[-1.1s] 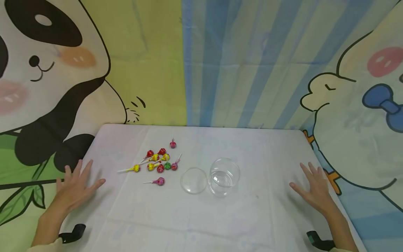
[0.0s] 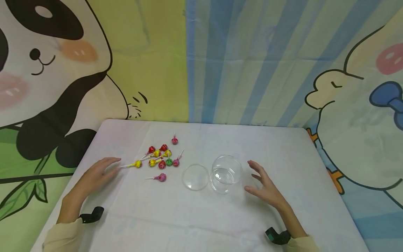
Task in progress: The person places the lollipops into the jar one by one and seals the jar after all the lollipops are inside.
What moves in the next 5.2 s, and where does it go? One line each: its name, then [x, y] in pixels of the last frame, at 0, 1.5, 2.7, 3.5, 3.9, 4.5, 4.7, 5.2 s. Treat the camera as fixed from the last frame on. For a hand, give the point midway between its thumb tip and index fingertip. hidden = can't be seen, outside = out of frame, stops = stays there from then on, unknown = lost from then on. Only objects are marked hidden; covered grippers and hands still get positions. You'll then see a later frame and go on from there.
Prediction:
yellow lollipop: [137, 165] [137, 165] [137, 159] [190, 163] [204, 163] [212, 165] [215, 164] [219, 173]
left hand: [116, 166] [119, 169] [121, 158] [175, 160] [191, 159] [201, 159] [204, 160] [216, 170]
right hand: [246, 175] [227, 175] unknown

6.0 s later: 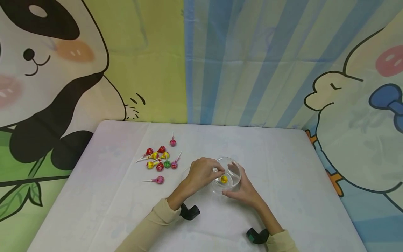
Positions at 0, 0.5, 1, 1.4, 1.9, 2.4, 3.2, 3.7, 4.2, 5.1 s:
green lollipop: [167, 165] [167, 165] [167, 165] [167, 165] [167, 165] [167, 165] [166, 165] [165, 168] [171, 164] [215, 169]
left hand: [223, 173] [219, 176] [217, 179] [173, 204] [164, 206] [159, 159] [159, 164] [154, 173] [156, 169] [200, 166]

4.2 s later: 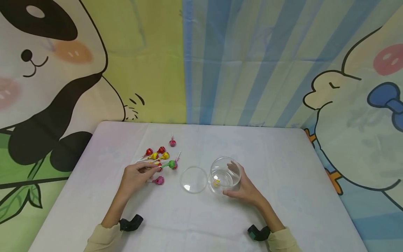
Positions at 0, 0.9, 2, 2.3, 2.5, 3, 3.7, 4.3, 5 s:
green lollipop: [171, 165] [215, 169] [221, 181] [222, 182] [225, 182] [224, 175] [219, 178] stops
left hand: [156, 169] [200, 166] [220, 177] [221, 176] [224, 175] [226, 170] [223, 173] [190, 186] [139, 175]

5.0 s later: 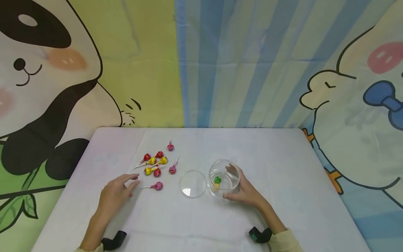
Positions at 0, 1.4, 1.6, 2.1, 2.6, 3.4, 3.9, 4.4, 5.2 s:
red lollipop: [147, 157] [143, 153] [144, 150] [165, 146] [185, 159] [219, 175] [225, 179] [223, 183] [222, 182]
left hand: [137, 180] [126, 162] [129, 160] [147, 157] [165, 156] [215, 171] [219, 175] [222, 176] [221, 177]

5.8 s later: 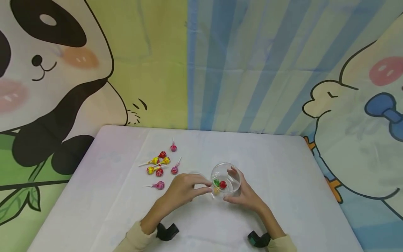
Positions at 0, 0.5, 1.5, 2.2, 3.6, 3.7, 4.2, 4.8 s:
pink lollipop: [159, 185] [159, 185] [159, 185] [164, 181] [221, 183] stops
left hand: [209, 189] [144, 201] [142, 189] [145, 177] [215, 178] [217, 180] [220, 180] [223, 181]

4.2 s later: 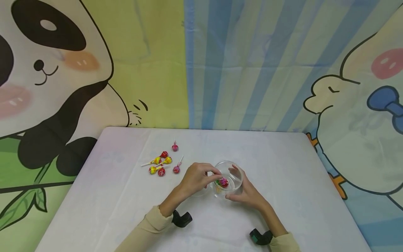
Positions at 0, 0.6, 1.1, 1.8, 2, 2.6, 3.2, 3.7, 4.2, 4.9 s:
yellow lollipop: [157, 160] [157, 160] [157, 160] [157, 160] [157, 160] [157, 160] [156, 160] [157, 159] [157, 160] [172, 157]
left hand: [220, 178] [224, 179] [216, 186] [180, 191] [163, 183] [137, 167] [139, 166] [140, 163] [142, 160] [154, 157]

